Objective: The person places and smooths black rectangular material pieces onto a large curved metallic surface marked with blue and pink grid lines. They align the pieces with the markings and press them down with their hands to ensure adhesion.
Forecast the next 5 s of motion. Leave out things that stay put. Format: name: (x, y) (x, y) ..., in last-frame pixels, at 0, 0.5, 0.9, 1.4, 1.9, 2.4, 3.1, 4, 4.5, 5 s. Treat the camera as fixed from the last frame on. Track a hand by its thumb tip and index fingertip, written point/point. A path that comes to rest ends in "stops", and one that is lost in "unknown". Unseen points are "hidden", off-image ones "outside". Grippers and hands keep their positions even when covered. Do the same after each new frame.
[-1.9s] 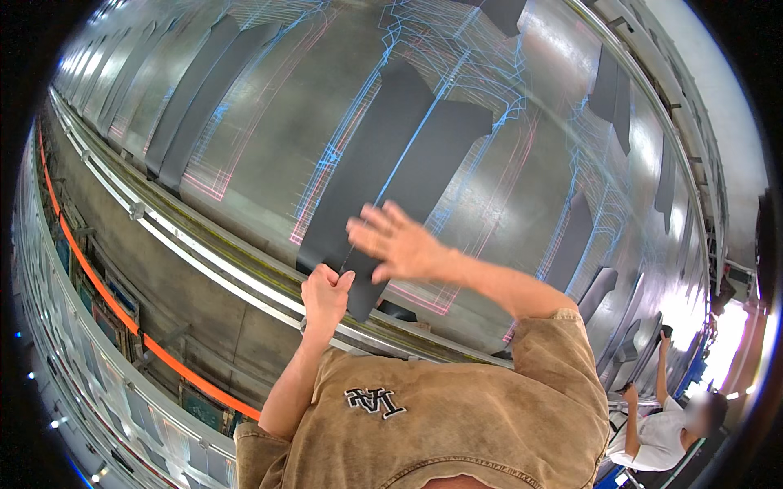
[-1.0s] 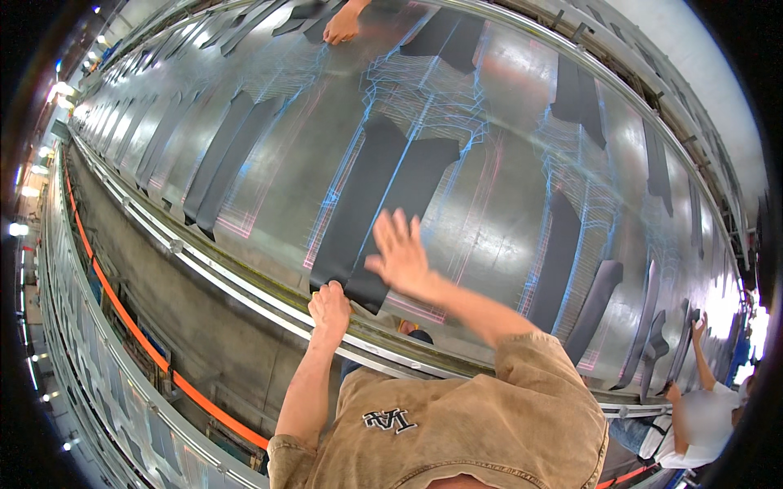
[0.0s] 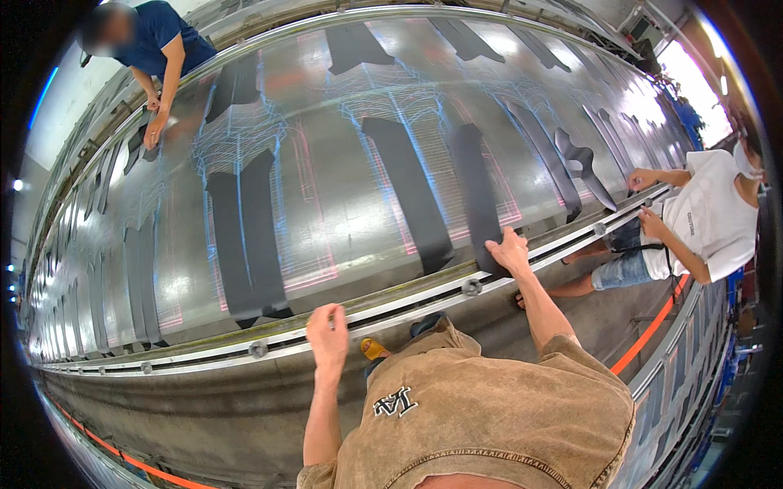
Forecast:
long black material strip: (478, 199) (479, 192) (466, 201) (444, 191) stops
left hand: (339, 309)/(336, 307) (462, 249)/(463, 252) (472, 259)/(472, 263) (455, 260)/(456, 267) (457, 254)/(461, 265) stops
right hand: (490, 246)/(506, 233) (475, 217)/(470, 219) (450, 140)/(453, 139) (423, 122)/(429, 115) stops

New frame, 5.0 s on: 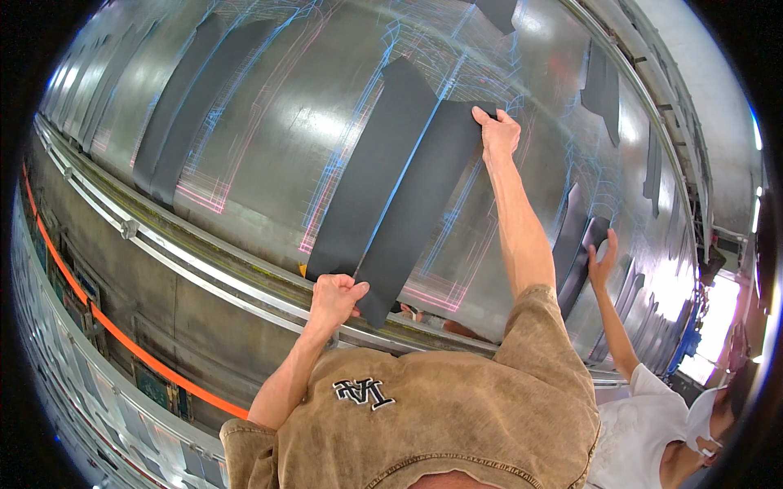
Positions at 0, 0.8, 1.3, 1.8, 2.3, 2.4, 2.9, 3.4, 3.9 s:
left hand: (365, 284)/(359, 297) (366, 282)/(358, 299) (367, 282)/(360, 297) (360, 286)/(346, 292) (342, 286)/(335, 287) (340, 294)/(334, 290) (245, 326)/(241, 322) (145, 319)/(145, 315) (143, 313)/(147, 317)
right hand: (473, 112)/(487, 113) (470, 110)/(486, 116) (419, 155)/(432, 117) (383, 287)/(371, 238) (394, 339)/(371, 305) (380, 291)/(371, 247) (473, 121)/(503, 118) (141, 251)/(133, 225) (70, 226)/(73, 215)

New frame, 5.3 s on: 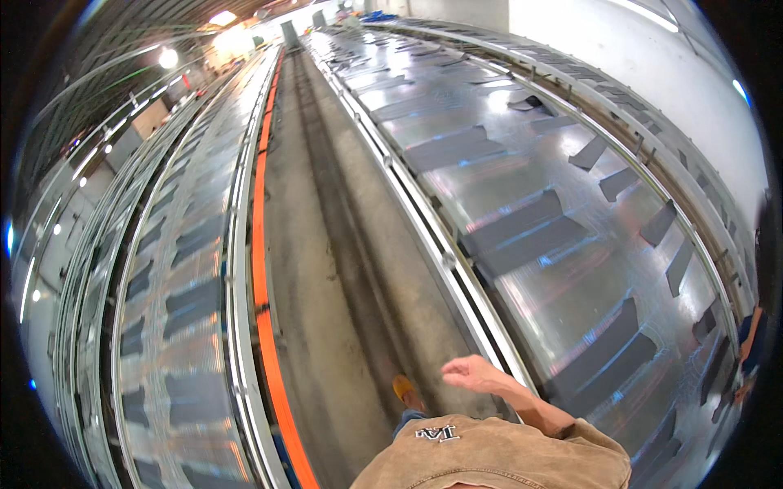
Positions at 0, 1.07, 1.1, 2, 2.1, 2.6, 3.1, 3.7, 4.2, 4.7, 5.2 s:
left hand: (378, 456)/(376, 461) (310, 250)/(310, 255) (304, 243)/(305, 248) (297, 160)/(297, 162) (296, 156)/(295, 159) (294, 105)/(294, 108) (302, 83)/(303, 85) (329, 68)/(330, 73) (333, 72)/(331, 73) (327, 67)/(325, 69) (336, 73)/(340, 72)
right hand: (446, 376)/(444, 370) (341, 134)/(341, 140) (338, 133)/(338, 140) (325, 82)/(325, 87) (327, 82)/(327, 86) (342, 68)/(342, 71) (362, 62)/(362, 64) (374, 64)/(376, 65) (368, 57)/(368, 58) (366, 54)/(367, 55) (367, 68)/(371, 67)

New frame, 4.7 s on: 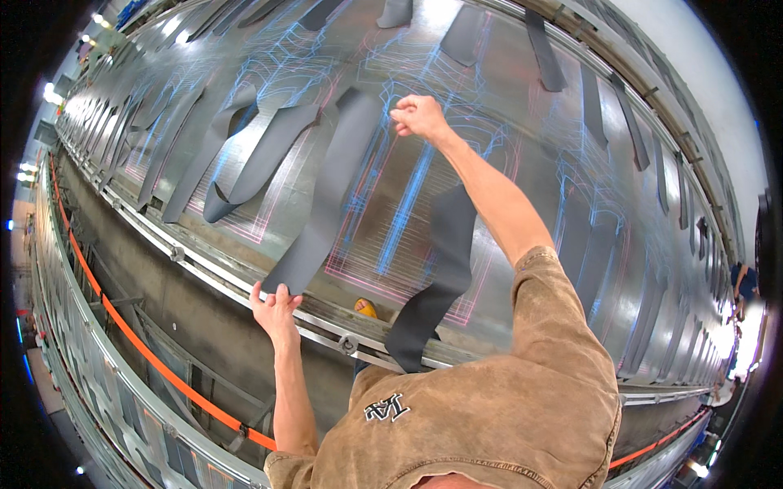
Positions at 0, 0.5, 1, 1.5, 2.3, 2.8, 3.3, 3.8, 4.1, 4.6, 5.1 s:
long black material strip: (447, 276) (446, 275) (451, 256) (432, 237) (422, 230) (418, 231) (416, 234) (422, 230) stops
left hand: (284, 284)/(263, 280) (420, 312)/(409, 285) (410, 312)/(411, 314) (383, 302)/(384, 305) (374, 301)/(370, 309) stops
right hand: (396, 113)/(398, 113) (463, 192)/(467, 175) (487, 162)/(488, 159) (472, 153)/(475, 150) (463, 149)/(467, 147) (466, 147)/(470, 144) (466, 147)/(470, 144) (463, 149)/(467, 147) stops

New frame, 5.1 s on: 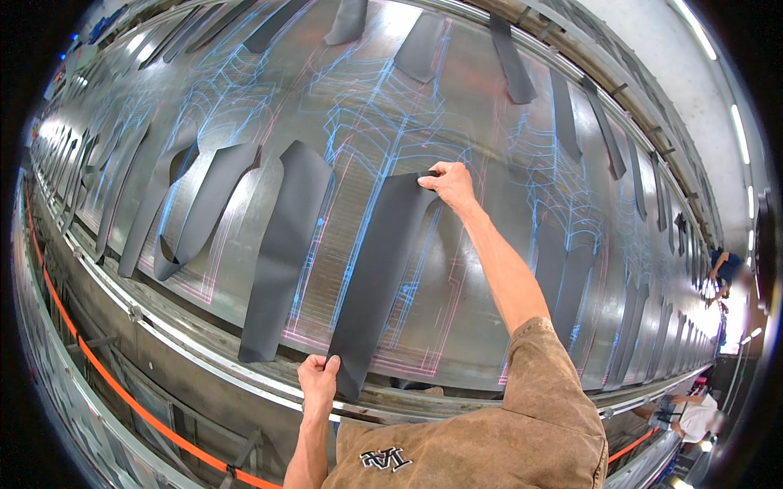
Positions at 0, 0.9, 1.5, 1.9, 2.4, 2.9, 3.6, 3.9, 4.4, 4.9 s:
long black material strip: (284, 249) (284, 249) (284, 249) (284, 249) (284, 249) (284, 249) (289, 251) (298, 255) (321, 252) (331, 252)
left hand: (335, 357)/(331, 364) (337, 354)/(334, 364) (336, 354)/(332, 363) (336, 354)/(333, 363) (335, 354)/(326, 359) (336, 362)/(335, 362) (266, 328)/(246, 317) (275, 328)/(267, 324) (286, 338)/(287, 342) (293, 338)/(291, 345)
right hand: (422, 182)/(429, 181) (389, 215)/(396, 184) (387, 208)/(390, 178) (373, 361)/(351, 325) (359, 380)/(338, 343) (363, 367)/(337, 352) (344, 257)/(344, 249) (352, 163)/(358, 155) (354, 161)/(358, 155) (379, 170)/(383, 164)

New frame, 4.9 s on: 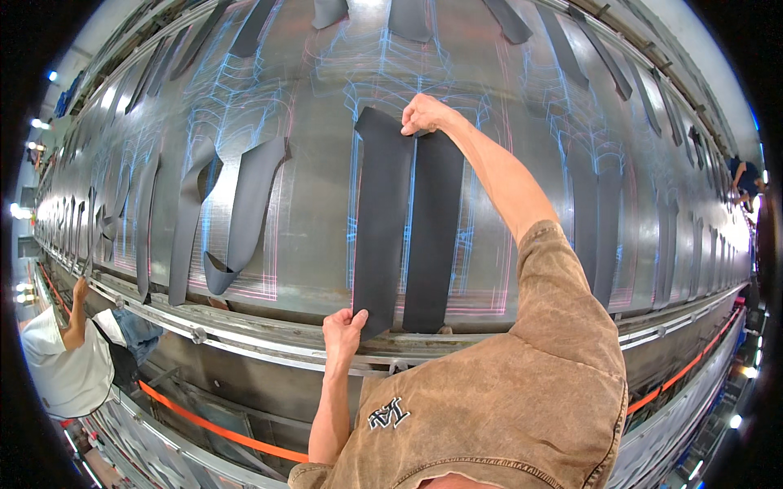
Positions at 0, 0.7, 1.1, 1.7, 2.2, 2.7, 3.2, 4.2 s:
left hand: (363, 311)/(362, 318) (365, 315)/(363, 325) (366, 316)/(362, 329) (370, 319)/(358, 333) stops
right hand: (406, 133)/(407, 127) (408, 138)/(409, 131) (406, 137)/(410, 131) (406, 137)/(410, 130) (407, 137)/(410, 131) (407, 138)/(409, 131) (408, 137)/(412, 131) (435, 114)/(432, 113)

